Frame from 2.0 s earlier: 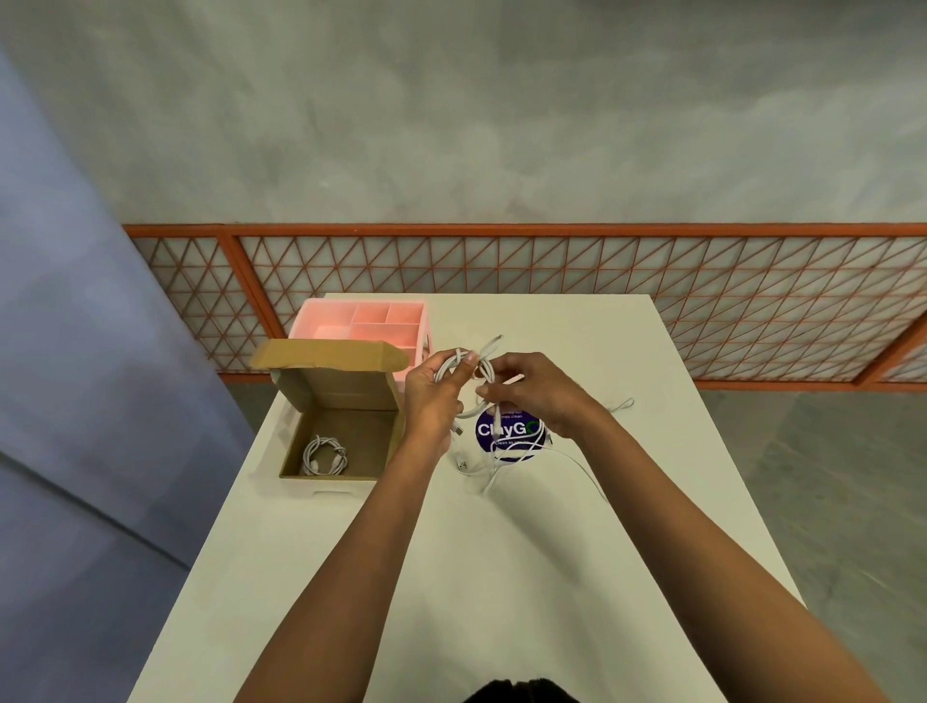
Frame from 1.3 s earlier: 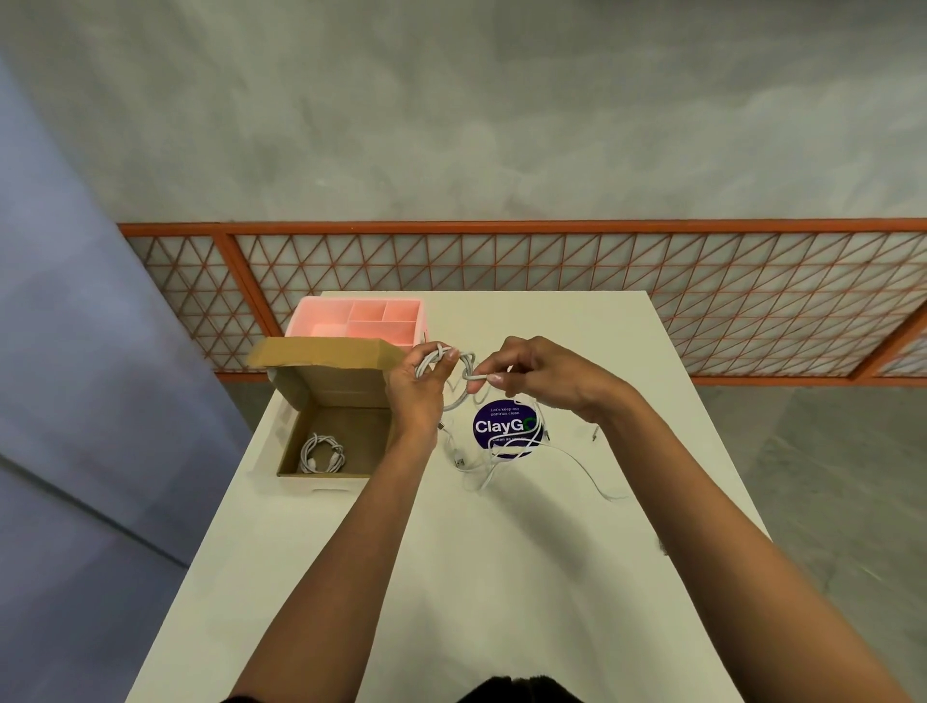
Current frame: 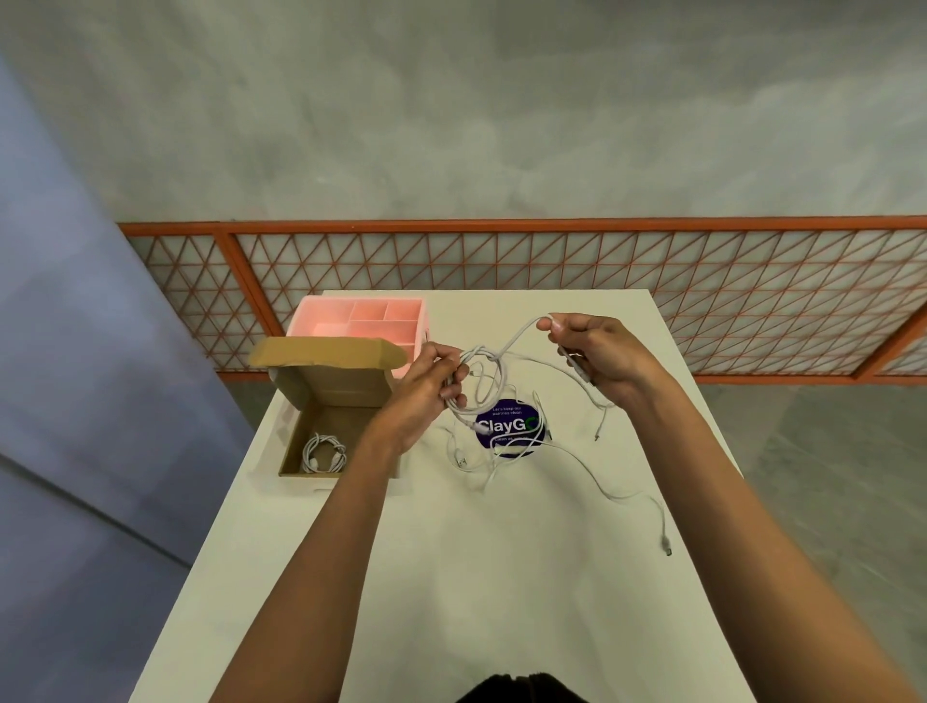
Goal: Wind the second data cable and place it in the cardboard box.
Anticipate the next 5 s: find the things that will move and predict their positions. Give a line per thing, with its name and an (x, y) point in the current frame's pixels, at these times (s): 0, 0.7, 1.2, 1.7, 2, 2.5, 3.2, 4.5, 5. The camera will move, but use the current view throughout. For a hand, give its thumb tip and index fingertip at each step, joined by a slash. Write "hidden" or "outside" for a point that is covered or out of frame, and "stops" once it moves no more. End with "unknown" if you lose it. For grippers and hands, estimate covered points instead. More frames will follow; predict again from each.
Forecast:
white data cable: (481, 377) (487, 374) (479, 378) (476, 376) (466, 377) (460, 376) (462, 378) stops
left hand: (458, 358)/(458, 361) (504, 355)/(498, 341) (491, 353)/(487, 343) (489, 351)/(482, 343) (475, 355)/(468, 347) (467, 352)/(459, 346) (468, 351)/(458, 351) (491, 364)/(483, 347) (490, 360)/(482, 348)
right hand: (547, 326)/(536, 326) (552, 336)/(540, 332) (504, 367)/(499, 360) (485, 392)/(485, 373) (489, 400)/(484, 392) (503, 391)/(487, 393) (517, 362)/(517, 377) (498, 368)/(488, 368) (481, 385)/(474, 381)

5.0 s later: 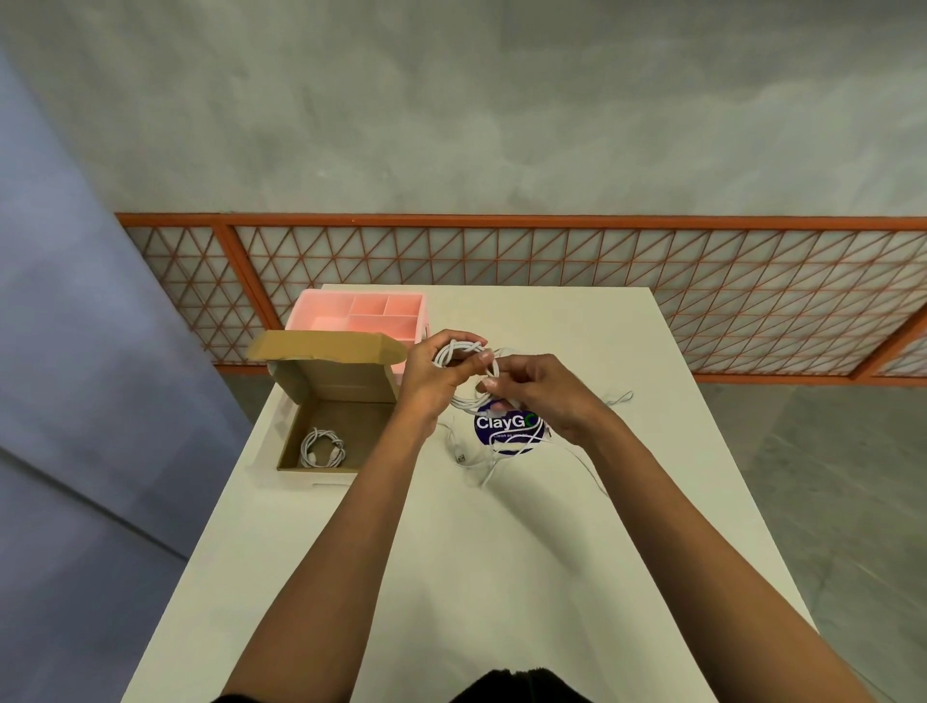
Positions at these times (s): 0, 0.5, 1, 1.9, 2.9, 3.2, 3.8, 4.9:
white data cable: (468, 375) (462, 375) (464, 364) (486, 355) (490, 362) (485, 362) (480, 359) (466, 379)
left hand: (491, 356)/(483, 344) (474, 354)/(465, 342) (471, 338)/(463, 329) (494, 362)/(478, 335) (483, 373)/(484, 370) (475, 374)/(479, 368) (462, 366)/(471, 359) (446, 380)/(460, 373)
right hand: (482, 382)/(475, 378) (484, 377)/(486, 383) (502, 374)/(500, 375) (499, 370)/(502, 368) (500, 378)/(493, 371) (499, 374)/(492, 364) (497, 365)/(492, 355) (485, 359)/(492, 370)

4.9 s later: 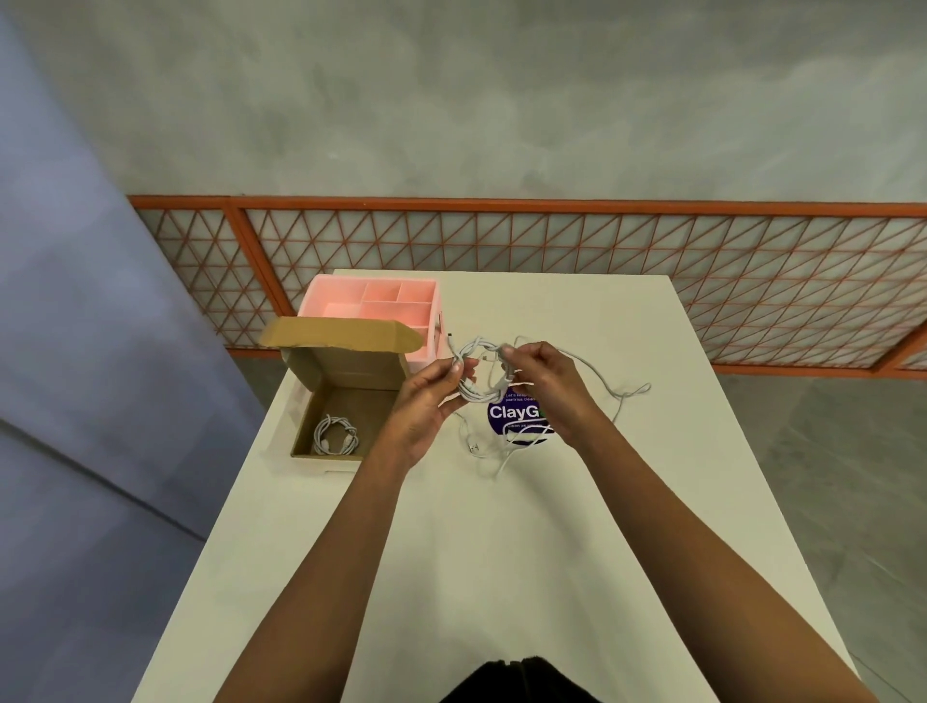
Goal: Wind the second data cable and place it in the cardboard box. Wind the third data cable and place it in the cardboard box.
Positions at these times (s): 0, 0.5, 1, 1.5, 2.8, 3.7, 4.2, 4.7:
white data cable: (482, 370) (412, 419) (368, 426) (368, 432) (379, 434) stops
white data cable: (552, 431) (552, 431) (552, 431) (552, 431) (562, 429) (550, 388) (520, 416) (504, 409)
left hand: (462, 370)/(476, 364) (382, 419)/(387, 408) (326, 455)/(276, 428) (315, 455)/(276, 427) (468, 413)/(473, 428) (477, 396)/(487, 424) (471, 363)/(493, 357) (498, 396)/(519, 405)
right hand: (502, 350)/(509, 360) (434, 410)/(438, 411) (382, 414)/(388, 414) (391, 432)/(396, 418) (522, 437)/(520, 438) (558, 367)/(546, 371) (533, 431)/(529, 440) (497, 384)/(508, 408)

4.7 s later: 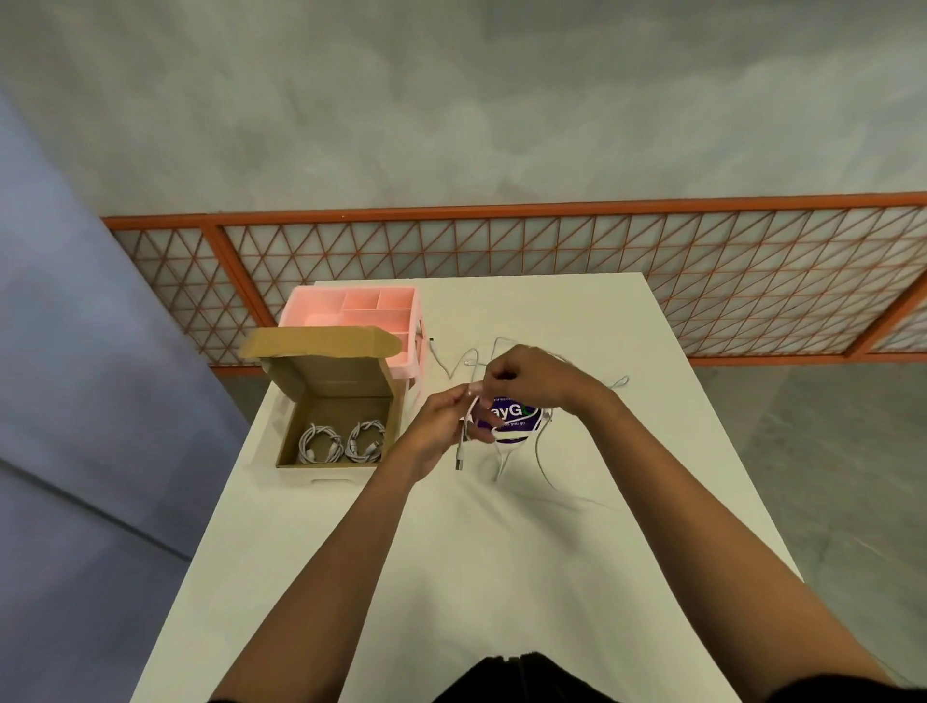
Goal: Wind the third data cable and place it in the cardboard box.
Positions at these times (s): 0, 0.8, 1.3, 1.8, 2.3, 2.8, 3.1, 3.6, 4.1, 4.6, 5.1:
white data cable: (482, 406) (485, 390) (461, 396) (465, 397) (485, 395) (489, 391) (485, 385) (469, 372) (463, 389) (474, 388) (497, 400)
left hand: (477, 395)/(498, 402) (463, 370)/(494, 370) (443, 353)/(455, 332) (464, 369)/(475, 351) (483, 387)/(518, 387) (472, 375)/(466, 394) (469, 366)/(465, 384) (451, 351)/(474, 333) (454, 354)/(457, 331) (481, 378)/(486, 351) (500, 396)/(523, 386)
right hand: (474, 382)/(486, 404) (497, 344)/(495, 367) (482, 408)/(476, 433) (462, 369)/(486, 403) (492, 346)/(500, 362) (488, 348)/(516, 387) (502, 344)/(512, 376) (510, 379)/(511, 404) (490, 403)/(493, 430) (480, 375)/(504, 410) (501, 338)/(519, 371)

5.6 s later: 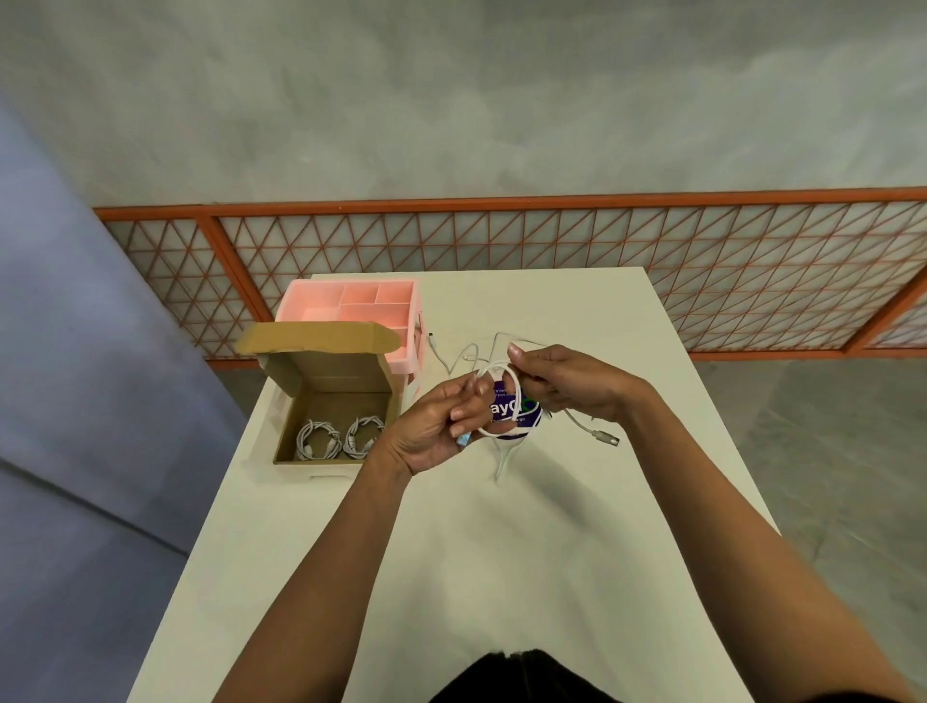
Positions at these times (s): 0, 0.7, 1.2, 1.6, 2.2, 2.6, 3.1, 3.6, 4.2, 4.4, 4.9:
left hand: (494, 387)/(491, 395) (484, 376)/(482, 404) (471, 375)/(475, 403) (470, 375)/(477, 400) (486, 386)/(496, 409) (475, 378)/(478, 407) (462, 374)/(468, 402) (470, 373)/(474, 406) (475, 380)/(479, 411) (478, 380)/(490, 399) (476, 378)/(484, 406)
right hand: (507, 347)/(538, 387) (505, 361)/(541, 393) (527, 382)/(523, 410) (528, 419)/(523, 427) (511, 386)/(503, 392) (494, 408)/(500, 416) (507, 419)/(514, 412) (515, 395)/(478, 394) (529, 370)/(498, 370) (526, 369)/(499, 370) (534, 369)/(522, 364)

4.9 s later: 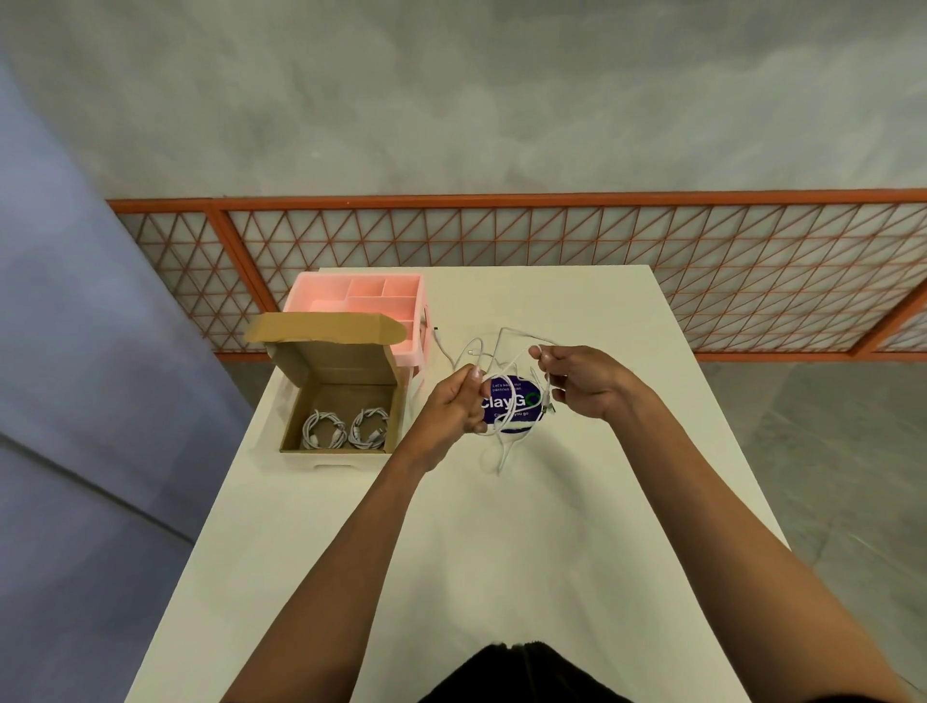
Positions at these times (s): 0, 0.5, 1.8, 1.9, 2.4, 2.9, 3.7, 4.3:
left hand: (481, 370)/(488, 397) (503, 375)/(509, 391) (477, 363)/(479, 386) (477, 362)/(477, 387) (479, 364)/(479, 386) (472, 353)/(471, 379) (482, 381)/(484, 402) (501, 366)/(506, 386)
right hand: (538, 361)/(527, 356) (535, 363)/(521, 362) (499, 397)/(512, 401) (501, 397)/(508, 401) (529, 379)/(487, 376) (544, 373)/(497, 370) (542, 356)/(526, 360) (546, 353)/(536, 353)

